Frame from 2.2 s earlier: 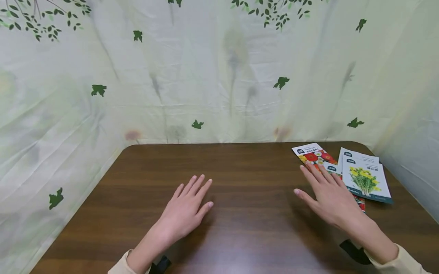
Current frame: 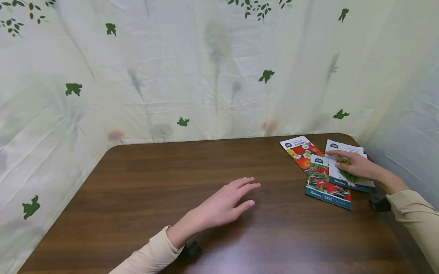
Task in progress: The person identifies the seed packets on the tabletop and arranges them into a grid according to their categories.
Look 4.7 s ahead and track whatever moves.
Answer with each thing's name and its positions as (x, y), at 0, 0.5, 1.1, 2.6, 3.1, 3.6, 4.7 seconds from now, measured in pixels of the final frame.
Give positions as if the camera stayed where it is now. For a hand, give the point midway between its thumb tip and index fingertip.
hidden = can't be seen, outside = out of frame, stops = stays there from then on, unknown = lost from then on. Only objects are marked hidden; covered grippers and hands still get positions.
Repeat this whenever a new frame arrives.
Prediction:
left hand: (251, 194) (269, 190) (298, 186) (320, 183) (321, 187) (321, 188) (319, 192)

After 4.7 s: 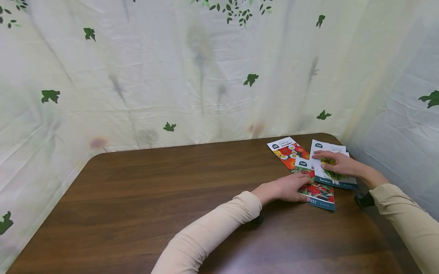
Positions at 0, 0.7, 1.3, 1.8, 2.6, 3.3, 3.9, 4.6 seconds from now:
seed packet with red flowers and green leaves: (313, 183) (311, 185) (309, 187) (308, 188) (306, 188) (302, 190) (296, 191) (291, 192)
left hand: (305, 191) (303, 194) (306, 195) (305, 196) (305, 197) (298, 199) (292, 200) (286, 201)

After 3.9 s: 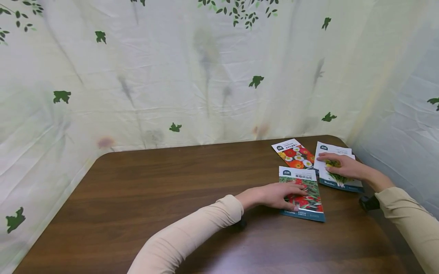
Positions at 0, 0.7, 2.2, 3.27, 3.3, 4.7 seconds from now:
seed packet with red flowers and green leaves: (300, 193) (295, 194) (274, 198) (261, 200) (260, 200) (240, 207)
left hand: (296, 201) (291, 202) (271, 207) (258, 210) (257, 210) (237, 218)

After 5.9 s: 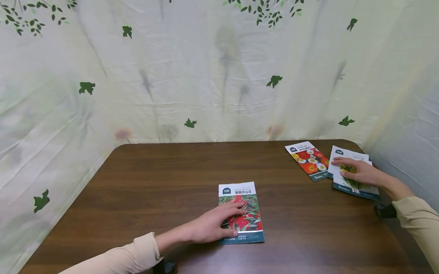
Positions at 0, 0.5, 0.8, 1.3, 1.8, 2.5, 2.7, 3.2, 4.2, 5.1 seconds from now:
seed packet with red flowers and green leaves: (240, 211) (235, 214) (232, 216) (227, 219) (225, 221) (221, 226) (220, 226) (216, 227) stops
right hand: (329, 169) (329, 170) (329, 170) (329, 170) (329, 169) (329, 169) (329, 169) (329, 169) (331, 163) (339, 178)

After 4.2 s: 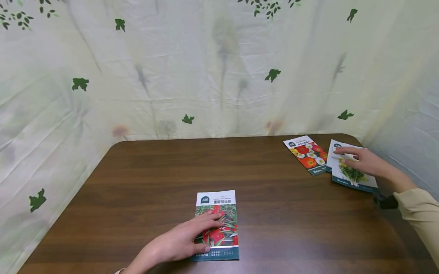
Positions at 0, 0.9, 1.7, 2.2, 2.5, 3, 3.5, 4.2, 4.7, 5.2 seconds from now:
white seed packet with yellow dandelions: (353, 170) (353, 170) (353, 170) (355, 171) (356, 173) (357, 176) (356, 178) (356, 181) (357, 183) (355, 186)
right hand: (330, 158) (338, 173) (339, 176) (341, 178) (342, 181) (343, 184) (343, 185) (343, 190) (343, 191) (342, 194)

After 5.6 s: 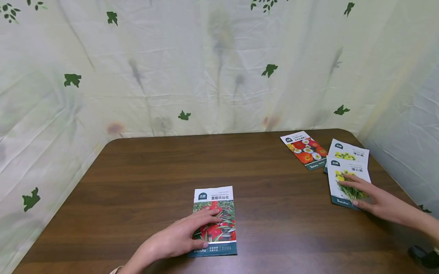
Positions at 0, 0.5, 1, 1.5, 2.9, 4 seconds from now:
white seed packet with yellow dandelions: (350, 184) (349, 187) (346, 192) (342, 195) (331, 197) (322, 202)
right hand: (338, 193) (336, 198) (334, 203) (331, 207) (323, 210) (315, 216)

